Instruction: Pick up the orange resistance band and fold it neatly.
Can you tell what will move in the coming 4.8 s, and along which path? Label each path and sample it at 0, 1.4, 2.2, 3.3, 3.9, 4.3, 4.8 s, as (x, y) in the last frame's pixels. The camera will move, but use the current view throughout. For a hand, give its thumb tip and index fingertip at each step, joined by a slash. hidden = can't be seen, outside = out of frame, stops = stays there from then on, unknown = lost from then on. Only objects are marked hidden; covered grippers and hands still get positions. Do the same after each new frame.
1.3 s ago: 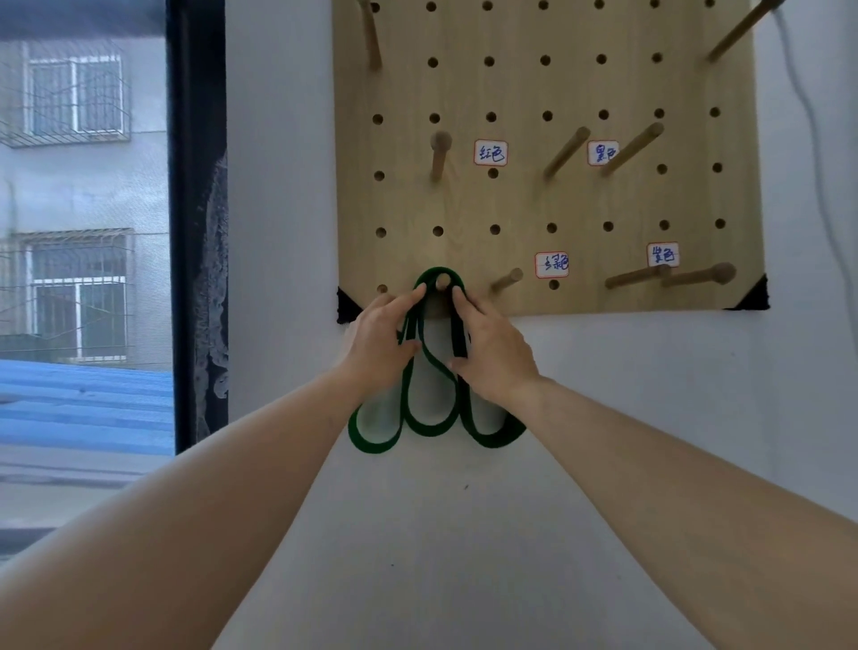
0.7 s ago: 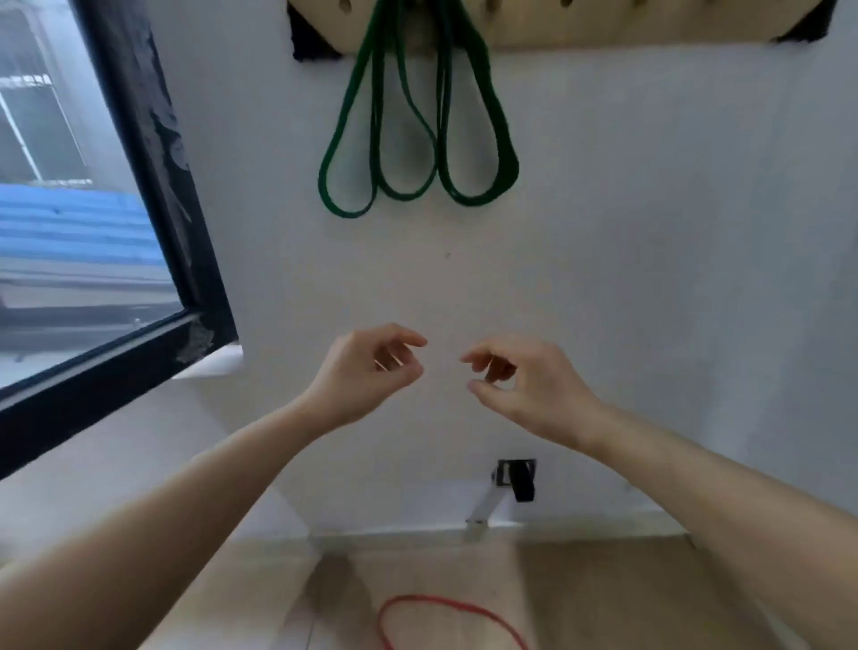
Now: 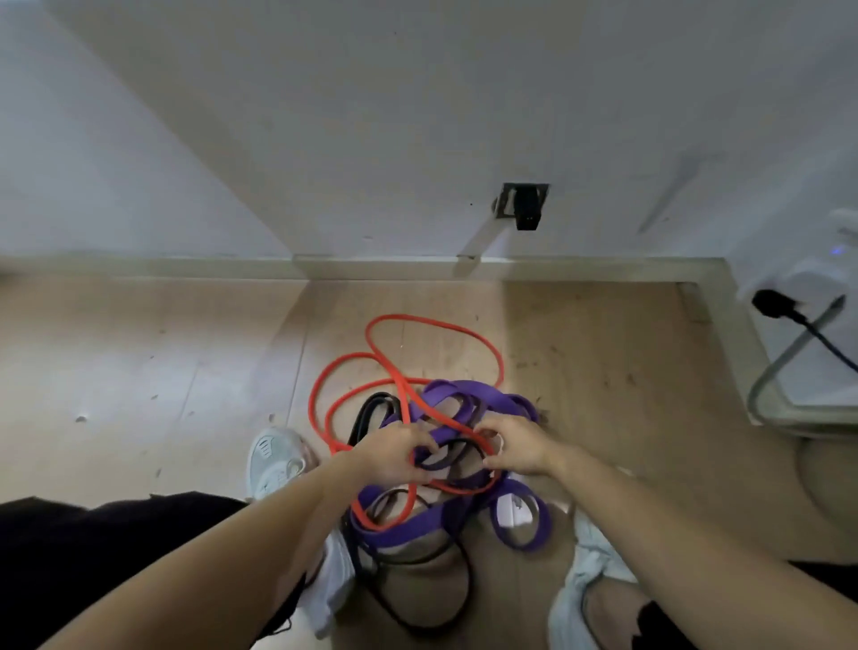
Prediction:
orange resistance band: (402, 402) (508, 257) (470, 320) (459, 374) (518, 290) (475, 234) (456, 196)
left hand: (431, 477)/(432, 453) (441, 40)/(438, 18) (446, 53)/(445, 52) (419, 275)/(426, 260) (536, 208)/(539, 197) (461, 227)/(460, 235) (454, 118)/(461, 137)
right hand: (485, 466)/(480, 442) (645, 41)/(681, 34) (574, 329)/(576, 318) (616, 91)/(607, 78) outside outside (687, 163)/(670, 160)

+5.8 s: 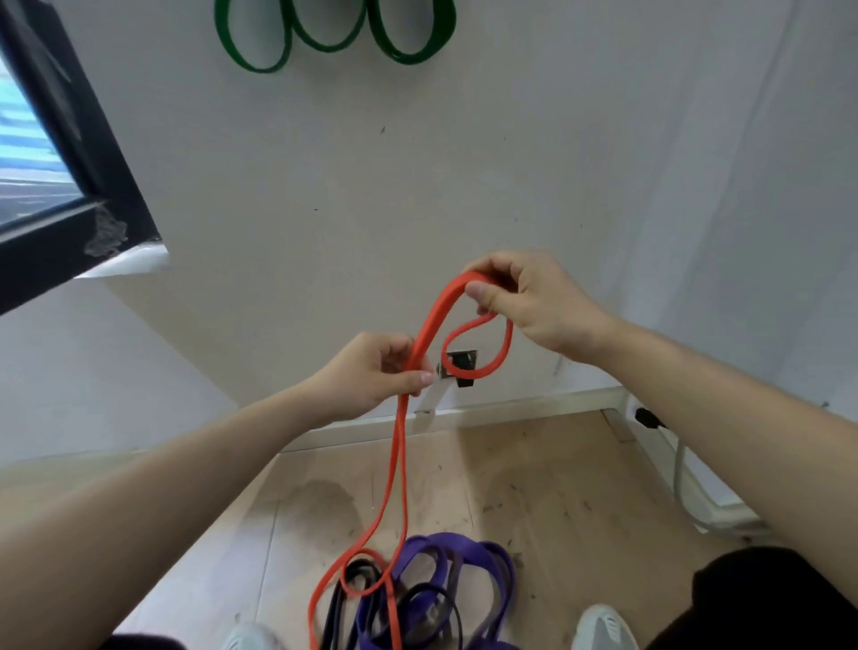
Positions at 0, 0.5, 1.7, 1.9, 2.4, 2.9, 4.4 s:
orange resistance band: (406, 409) (405, 347) (414, 397) (438, 354) (449, 371) (441, 431) (452, 391)
left hand: (428, 376)/(429, 375) (400, 324)/(409, 324) (423, 346)/(429, 337) (418, 338)/(425, 334) (407, 292)/(424, 290) (437, 298)/(452, 303) (426, 305)/(447, 305)
right hand: (467, 287)/(458, 284) (549, 259)/(541, 263) (469, 283)/(461, 273) (507, 241)/(500, 236) (524, 314)/(516, 296) (454, 309)/(446, 296) (485, 296)/(468, 294)

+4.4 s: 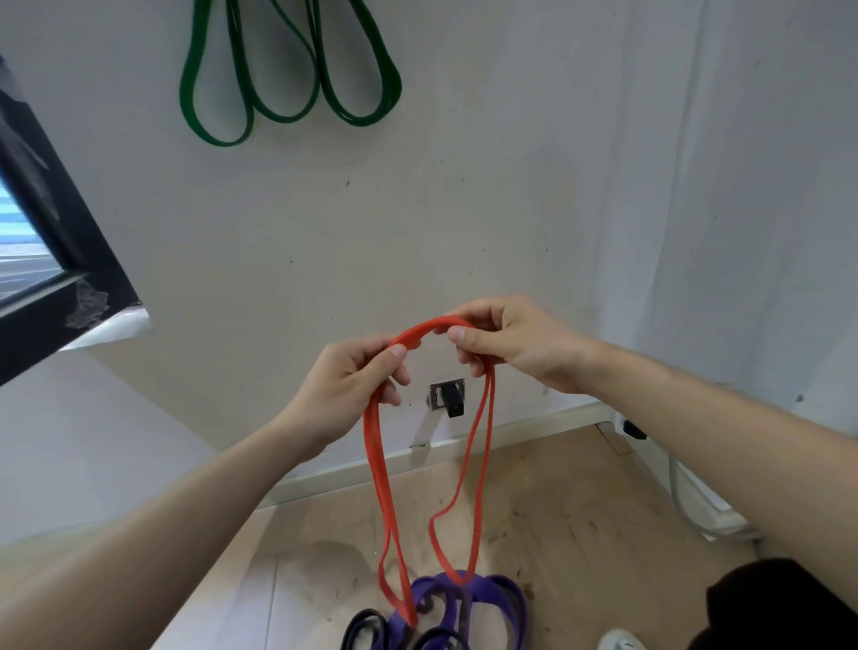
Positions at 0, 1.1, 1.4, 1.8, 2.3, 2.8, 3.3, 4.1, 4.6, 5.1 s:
orange resistance band: (429, 429) (444, 425) (430, 396) (442, 425) (447, 448) (444, 433) (441, 428) (450, 463) (461, 446) (452, 469)
left hand: (396, 348)/(417, 345) (415, 373)/(424, 367) (384, 350)/(399, 341) (407, 358)/(420, 345) (425, 388)/(437, 364) (428, 377)/(425, 380) (389, 349)/(402, 335) (403, 376)/(418, 365) (418, 360)/(436, 371) (429, 377)/(436, 381)
right hand: (450, 333)/(435, 332) (474, 310)/(460, 314) (487, 338)/(477, 335) (442, 355)/(430, 350) (446, 346)/(430, 331) (464, 303)/(451, 294) (487, 363)/(478, 349) (446, 339)/(434, 335) (461, 317)/(444, 319) (463, 384)/(445, 360)

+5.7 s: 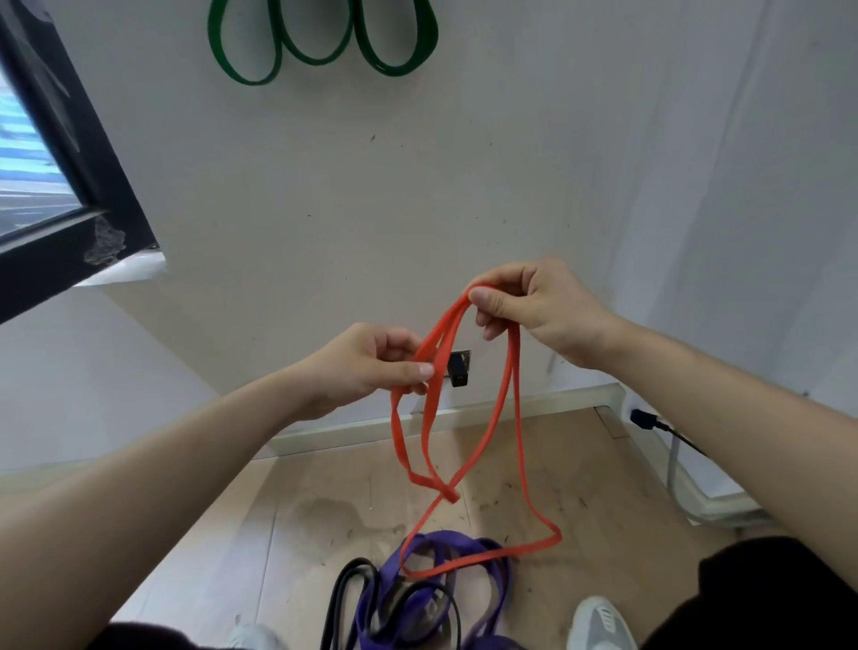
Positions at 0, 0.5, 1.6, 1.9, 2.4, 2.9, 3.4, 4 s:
orange resistance band: (469, 422) (487, 397) (480, 426) (482, 397) (496, 413) (508, 414) (496, 402) (506, 395)
left hand: (432, 374)/(439, 367) (495, 347)/(483, 310) (451, 321)/(463, 296) (439, 362)/(437, 351) (418, 406)/(420, 407) (405, 389)/(418, 399) (386, 335)/(380, 341) (378, 402)/(391, 401)
right hand: (474, 296)/(466, 300) (485, 261)/(478, 264) (463, 313)/(460, 316) (490, 278)/(491, 287) (511, 286)/(514, 294) (536, 290)/(537, 302) (533, 300)/(534, 310) (551, 277)/(548, 291)

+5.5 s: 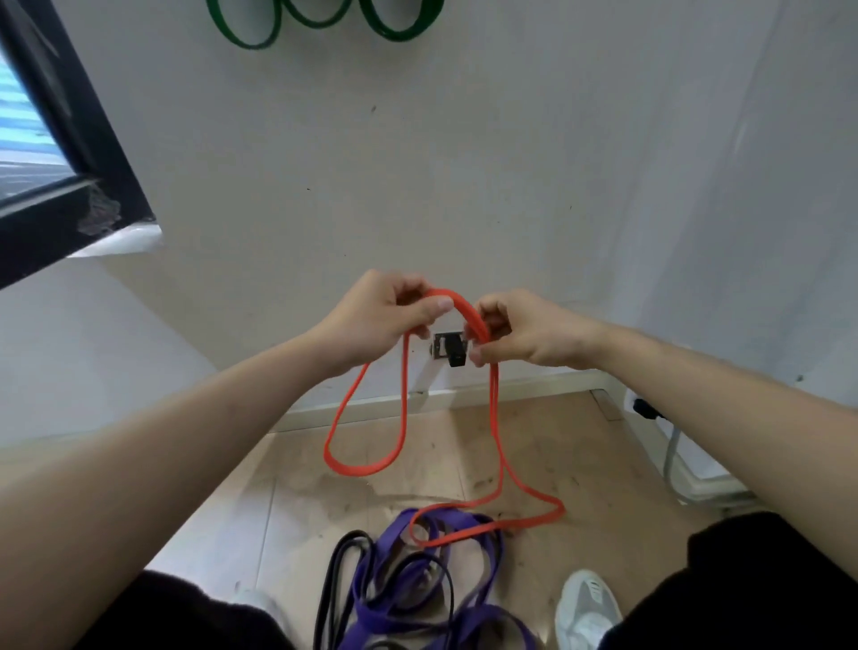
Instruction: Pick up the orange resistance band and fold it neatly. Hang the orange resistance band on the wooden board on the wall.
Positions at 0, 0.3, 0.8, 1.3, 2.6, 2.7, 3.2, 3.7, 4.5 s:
orange resistance band: (449, 402) (455, 355) (406, 344) (450, 364) (459, 322) (457, 323) (437, 351) (445, 390) (449, 315)
left hand: (447, 301)/(444, 314) (353, 221)/(364, 230) (364, 334)/(357, 327) (433, 282)/(437, 276) (453, 392)/(452, 388) (447, 389)/(447, 383) (421, 351)/(418, 347) (441, 358)/(443, 337) (446, 226)/(452, 228)
right hand: (475, 359)/(471, 344) (490, 390)/(490, 385) (482, 270)/(477, 253) (441, 255)/(434, 235) (520, 174)/(511, 153) (540, 179)/(531, 158) (561, 383)/(559, 369) (440, 376)/(435, 364) (468, 259)/(462, 250)

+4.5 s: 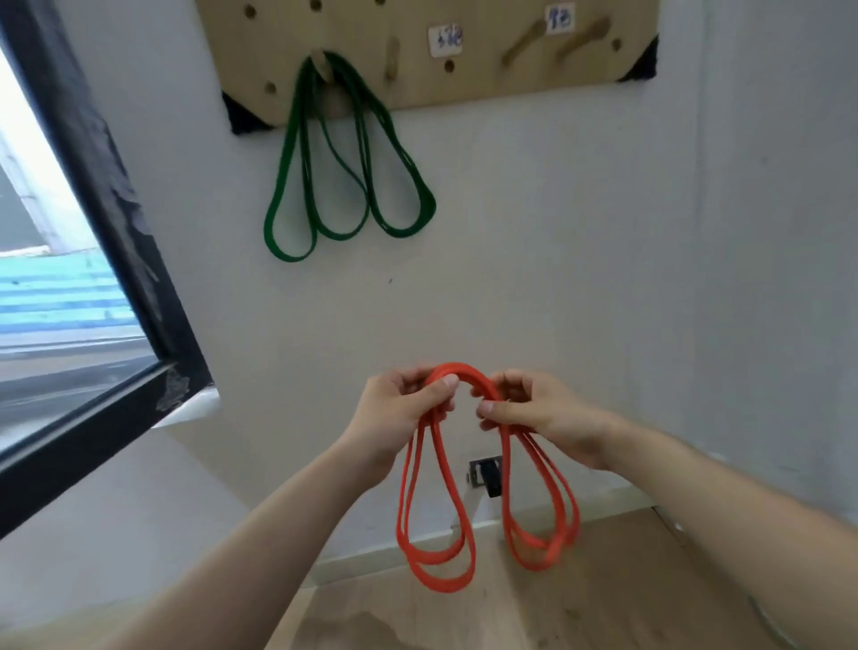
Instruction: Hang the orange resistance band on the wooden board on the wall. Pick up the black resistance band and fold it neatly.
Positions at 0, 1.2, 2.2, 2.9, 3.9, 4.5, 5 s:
orange resistance band: (469, 456) (399, 138) (410, 161) (409, 188) stops
left hand: (453, 381)/(459, 381) (378, 32)/(385, 19) (386, 77)/(384, 31) (408, 456)/(410, 448) outside (417, 531)/(420, 514) (359, 412)/(353, 398)
right hand: (478, 407)/(472, 397) (411, 30)/(410, 24) (414, 111)/(390, 54) (466, 437)/(464, 431) outside outside outside/(433, 578)

